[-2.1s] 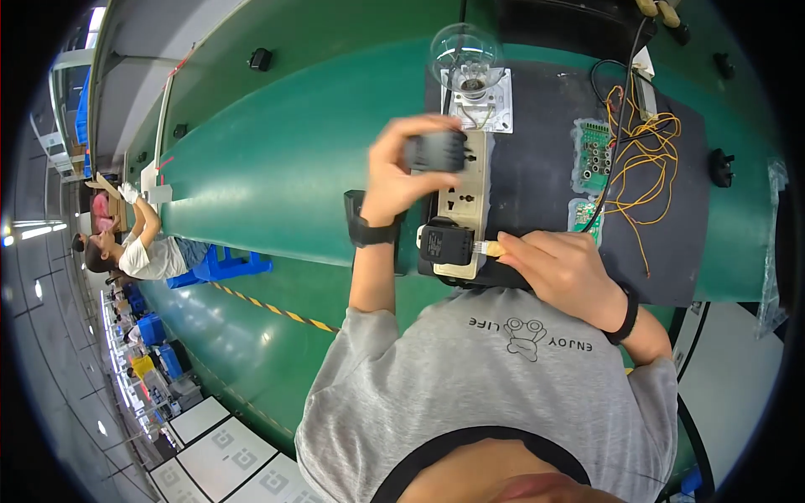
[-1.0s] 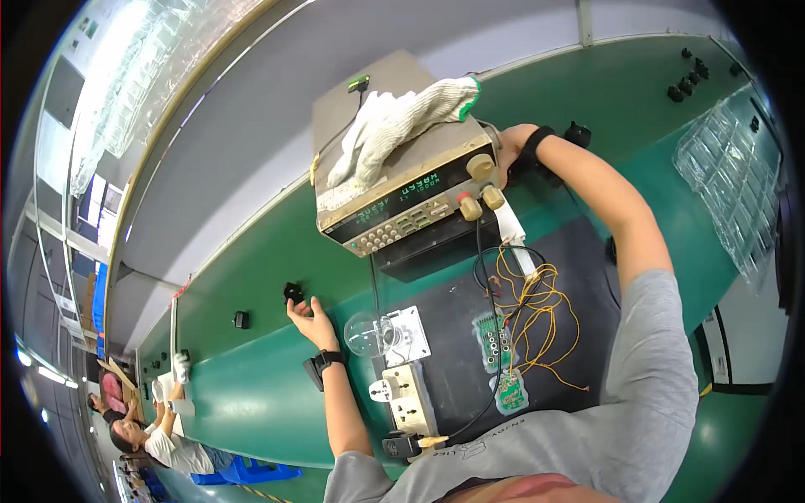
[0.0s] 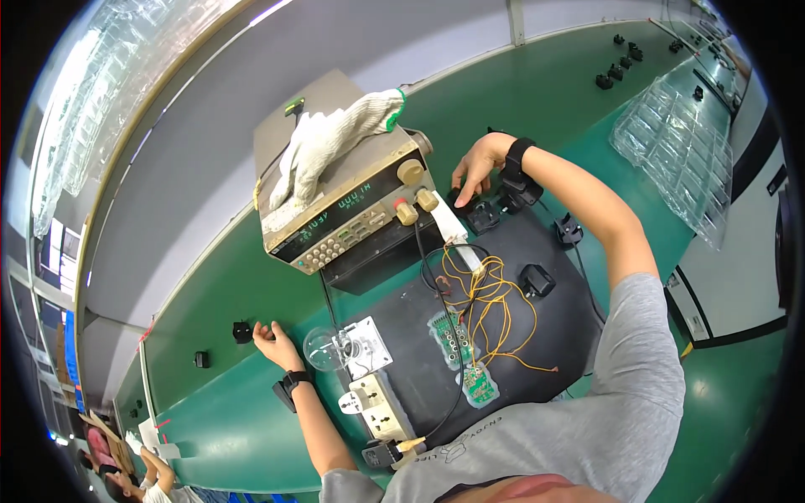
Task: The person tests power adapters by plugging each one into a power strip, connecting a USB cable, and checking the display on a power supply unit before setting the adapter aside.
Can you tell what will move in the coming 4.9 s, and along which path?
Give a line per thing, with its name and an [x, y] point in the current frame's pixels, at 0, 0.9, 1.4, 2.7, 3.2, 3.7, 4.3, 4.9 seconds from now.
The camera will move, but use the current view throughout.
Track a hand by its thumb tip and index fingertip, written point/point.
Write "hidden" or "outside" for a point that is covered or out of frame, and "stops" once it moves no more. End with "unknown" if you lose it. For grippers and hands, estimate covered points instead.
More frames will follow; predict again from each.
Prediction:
black power adapter: [381, 454] [381, 454] [381, 454] [373, 461] [273, 369] [215, 354] stops
black power adapter: hidden [490, 153] [409, 349] [353, 399] stops
black power adapter: hidden [540, 296] [540, 296] [540, 296] [540, 296] [543, 286] [463, 320] [386, 448]
USB cable with yellow plug: [409, 445] [409, 445] [409, 445] [386, 393] [373, 390] [380, 391] stops
left hand: [272, 324]/[258, 323] [279, 322]/[267, 322] [291, 324]/[278, 323] [404, 465]/[387, 439] [284, 367]/[264, 358] [279, 322]/[259, 320] [283, 361]/[272, 355] [287, 364]/[265, 356]
right hand: [458, 211]/[459, 200] [495, 164]/[486, 132] [437, 358]/[394, 308] [415, 385]/[406, 377] [401, 386]/[390, 379] [534, 288]/[559, 287] [492, 304]/[464, 292] [412, 457]/[371, 441]

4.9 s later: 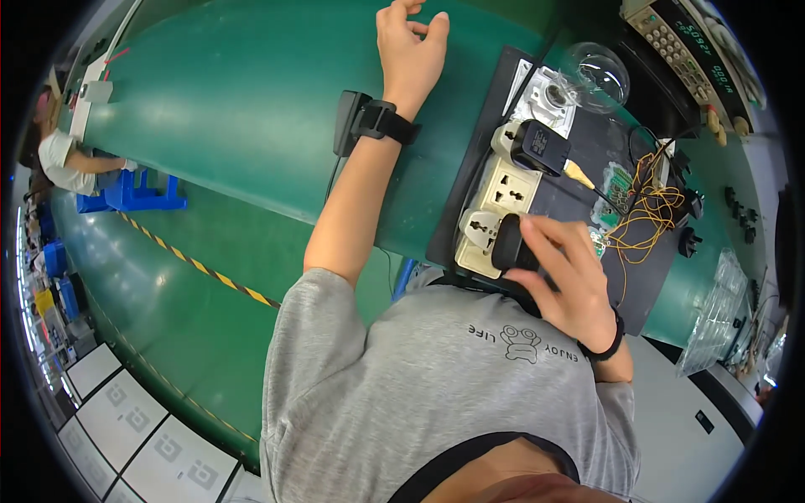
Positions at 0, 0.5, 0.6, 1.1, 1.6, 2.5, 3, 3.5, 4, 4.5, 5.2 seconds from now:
black power adapter: [541, 147] [541, 147] [541, 147] [537, 150] [437, 2] outside stops
black power adapter: [514, 244] [508, 246] [504, 244] [509, 244] [509, 244] [509, 244] [509, 244] [509, 244] [509, 244] [503, 252] outside
black power adapter: [680, 220] [680, 220] [680, 220] [680, 220] [680, 220] [676, 243] [674, 238] [540, 148] stops
USB cable with yellow plug: [576, 172] [576, 172] [576, 172] [557, 238] [525, 259] [546, 257] [546, 257] [546, 257] [542, 256] [570, 175] [578, 176]
left hand: [449, 27]/outside [496, 38]/[487, 28] [517, 69]/[511, 52] [522, 179]/[545, 137] [460, 8]/outside [423, 1]/outside [423, 24]/[395, 3] [451, 28]/[424, 0] [509, 214]/[519, 165] [472, 288]/[500, 232] outside
right hand: [518, 277]/[525, 222] [513, 271]/[501, 222] [508, 277]/[500, 224] [575, 245]/[575, 228] [529, 270]/[539, 248] [669, 252]/[681, 231] [673, 265]/[680, 217] [533, 178]/[538, 117] [544, 253]/[558, 216] [570, 187]/[571, 173] [578, 197]/[596, 169]

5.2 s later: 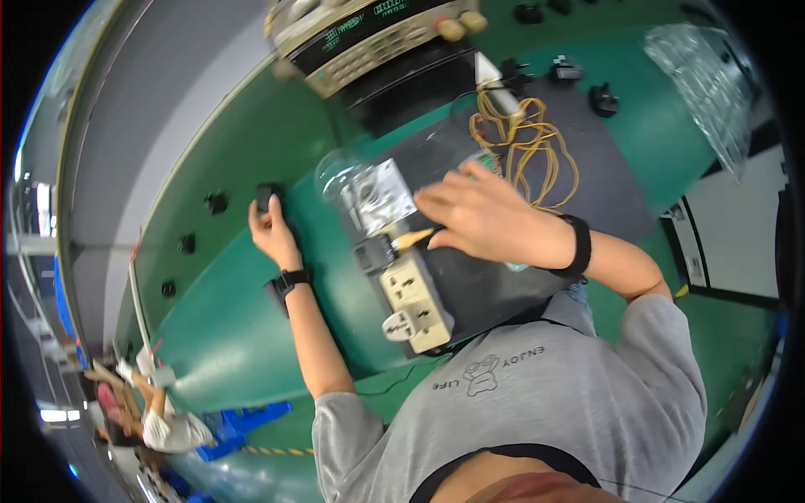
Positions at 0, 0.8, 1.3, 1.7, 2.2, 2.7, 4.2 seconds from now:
black power adapter: [268, 197] [199, 230] stops
black power adapter: [375, 253] [375, 253] [375, 253] [375, 253] [380, 248] [260, 227] [242, 179]
black power adapter: [602, 99] [597, 100] [415, 309] [400, 328] stops
USB cable with yellow plug: [409, 239] [409, 239] [409, 239] [409, 239] [421, 234] [455, 303] [436, 312]
left hand: [272, 199]/[253, 201] [292, 216]/[266, 218] [290, 211]/[262, 215] [302, 206]/[283, 201] [393, 264]/[378, 232] [262, 236]/[242, 225] [280, 183]/[248, 183]
right hand: [441, 235]/[430, 205] [589, 115]/[598, 72] [445, 324]/[405, 279] [431, 340]/[390, 313] [445, 237]/[436, 223] [481, 301]/[472, 289] [518, 129]/[491, 118]

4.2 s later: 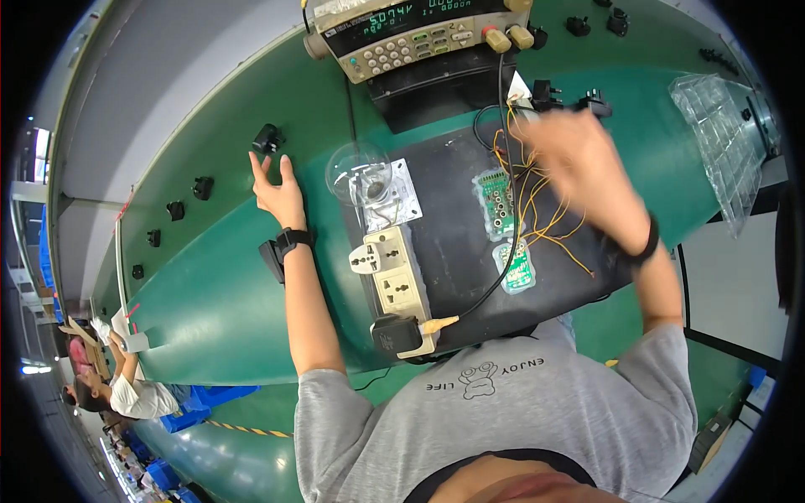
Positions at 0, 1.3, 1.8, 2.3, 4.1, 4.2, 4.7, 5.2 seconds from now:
black power adapter: [543, 94] [448, 178] [384, 247] [376, 253] stops
left hand: [286, 158]/[253, 152] [303, 193]/[273, 189] [311, 194]/[287, 186] [353, 288]/[342, 265] [284, 164]/[244, 162] [282, 165]/[244, 163] [284, 165]/[248, 163] [290, 167]/[253, 165]
right hand: [548, 153]/[524, 137] [462, 204]/[431, 134] [411, 262]/[371, 224] [428, 276]/[399, 232] [532, 78]/[541, 75] [532, 79]/[541, 74] [557, 107]/[549, 100] outside

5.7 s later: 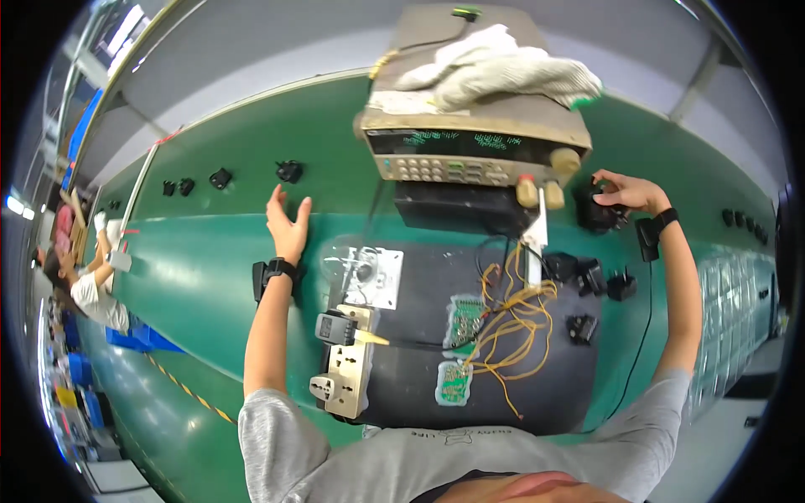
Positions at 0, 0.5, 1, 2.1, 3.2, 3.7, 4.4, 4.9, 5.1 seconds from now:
black power adapter: [336, 328] [336, 328] [336, 328] [329, 335] [286, 198] [242, 212] stops
black power adapter: [582, 328] [582, 328] [551, 322] [331, 395] stops
black power adapter: hidden hidden hidden [573, 335] [573, 335] [603, 326] [344, 335] [335, 329] [342, 329]
USB cable with yellow plug: [369, 337] [369, 337] [369, 337] [366, 340] [364, 402] stops
left hand: [305, 203]/[277, 188] [302, 199]/[276, 186] [298, 206]/[272, 194] [355, 353]/[363, 313] [297, 196]/[272, 185] [292, 209]/[267, 200] [294, 236]/[266, 222] [292, 259]/[289, 242] [331, 372]/[330, 342]
right hand: [594, 196]/[593, 185] [600, 236]/[611, 236] [537, 348]/[564, 293] [382, 362]/[371, 338] [433, 383]/[440, 367] [588, 342]/[609, 311] [354, 356]/[340, 313] [345, 347]/[331, 309] [377, 396]/[376, 364]

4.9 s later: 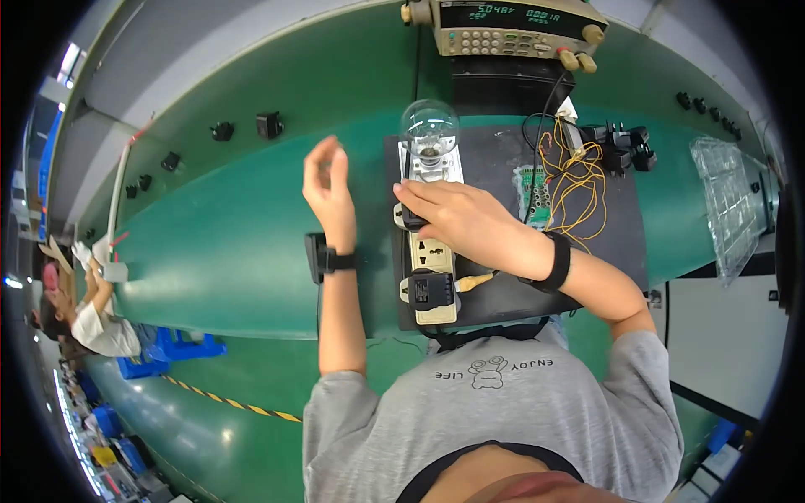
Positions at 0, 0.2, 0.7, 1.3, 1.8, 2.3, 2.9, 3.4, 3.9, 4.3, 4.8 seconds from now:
black power adapter: [430, 289] [430, 289] [393, 299] [306, 118] [265, 111] stops
black power adapter: [418, 211] [430, 205] [430, 205] [430, 205] [430, 205] [430, 205] [430, 205] [427, 202] [317, 140] [327, 116] [327, 116]
black power adapter: hidden hidden [622, 160] [623, 155] [620, 185] [465, 263] [430, 284] stops
USB cable with yellow plug: [472, 282] [472, 279] [467, 204] [469, 205] [469, 205] [469, 205] [469, 205] [481, 290] [467, 291] stops
left hand: [347, 155]/[337, 142] [422, 265]/[415, 229] [418, 326]/[391, 270] [324, 130]/[289, 122] [330, 143]/[298, 134] [347, 140]/[315, 129] [412, 185]/[404, 168] [439, 225]/[431, 188] [332, 145]/[309, 137] [339, 142]/[301, 128] [336, 143]/[301, 132]
right hand: [428, 235]/[410, 190] [479, 277]/[470, 241] [483, 213]/[476, 203] [621, 163]/[614, 139] [620, 193]/[627, 175] [488, 289]/[478, 243] [463, 285]/[446, 248] [495, 291]/[493, 277] [480, 295]/[478, 278] [648, 168]/[657, 141] [631, 180]/[640, 146]

